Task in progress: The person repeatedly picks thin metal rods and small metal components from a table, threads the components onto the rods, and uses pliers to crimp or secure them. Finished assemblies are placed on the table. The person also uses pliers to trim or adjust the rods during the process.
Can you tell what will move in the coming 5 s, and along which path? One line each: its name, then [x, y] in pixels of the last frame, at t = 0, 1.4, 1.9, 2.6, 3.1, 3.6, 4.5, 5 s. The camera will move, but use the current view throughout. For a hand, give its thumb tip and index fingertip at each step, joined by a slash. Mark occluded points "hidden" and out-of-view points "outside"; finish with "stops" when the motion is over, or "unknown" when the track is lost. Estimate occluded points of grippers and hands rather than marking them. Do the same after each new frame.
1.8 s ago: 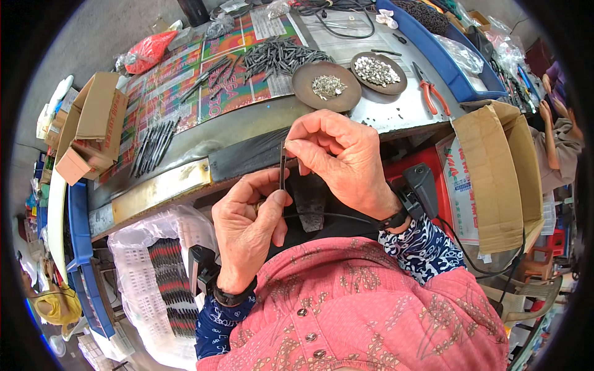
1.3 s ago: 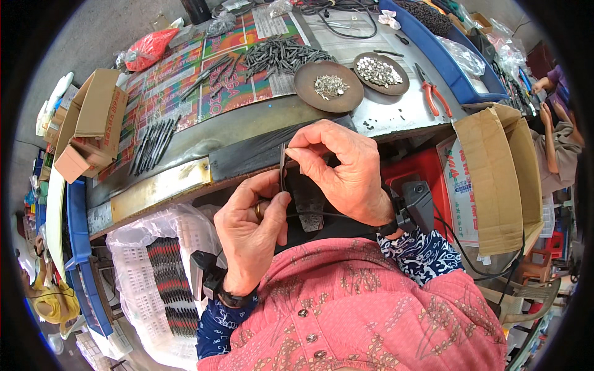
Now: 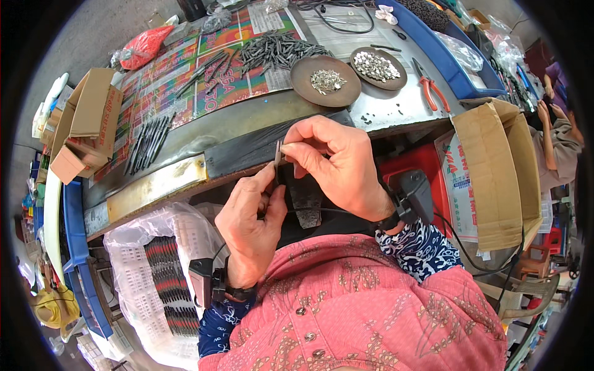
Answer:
thin black rod with metal end: [278, 160] hidden hidden [260, 167] [267, 170] [267, 171] [269, 174] [245, 139]
left hand: [277, 191]/[271, 166] [238, 164]/[237, 174] [234, 163]/[235, 172] [254, 168]/[255, 176] [259, 174]/[263, 179] [261, 179]/[264, 182] [266, 177]/[267, 184] [244, 152]/[247, 150]
right hand: [287, 148]/[289, 144] [271, 67]/[267, 65] [263, 68]/[265, 64] [275, 170]/[270, 159] [274, 160]/[269, 155] [270, 150]/[268, 148] [264, 161]/[265, 159] [404, 74]/[411, 71]

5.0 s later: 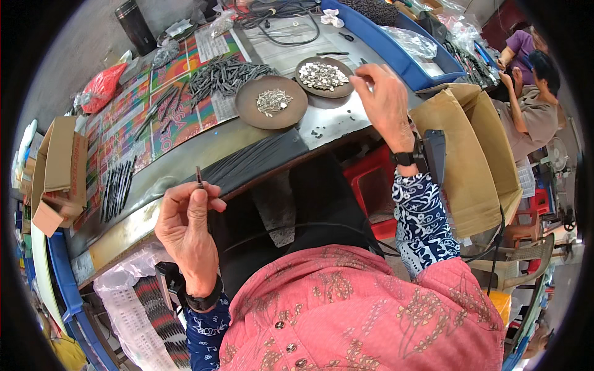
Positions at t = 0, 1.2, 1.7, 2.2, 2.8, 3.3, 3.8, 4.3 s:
thin black rod with metal end: [199, 178] [210, 161] [211, 157] [205, 158] [213, 177] [219, 185] stops
orange-handled needle-nose pliers: hidden [215, 154] [238, 107] [322, 69] [375, 81] stops
left hand: [200, 191]/[203, 188] [208, 169]/[209, 168] [209, 169]/[213, 169] [203, 170]/[207, 167] [213, 191]/[213, 186] [218, 202]/[214, 191] [219, 203]/[217, 193] [220, 206]/[218, 196]
right hand: [352, 78]/[359, 73] [246, 163]/[235, 146] [251, 139]/[251, 117] [327, 83]/[334, 80] [371, 85]/[386, 87] [327, 100]/[334, 86] [325, 100]/[324, 95] [237, 199]/[232, 186]

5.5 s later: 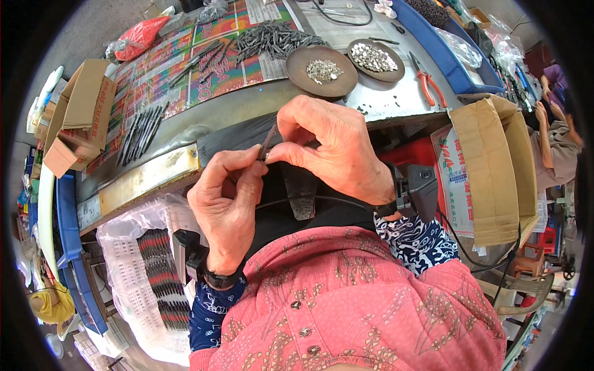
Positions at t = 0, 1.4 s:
right hand: [272, 154]/[283, 131] [251, 168]/[261, 107]

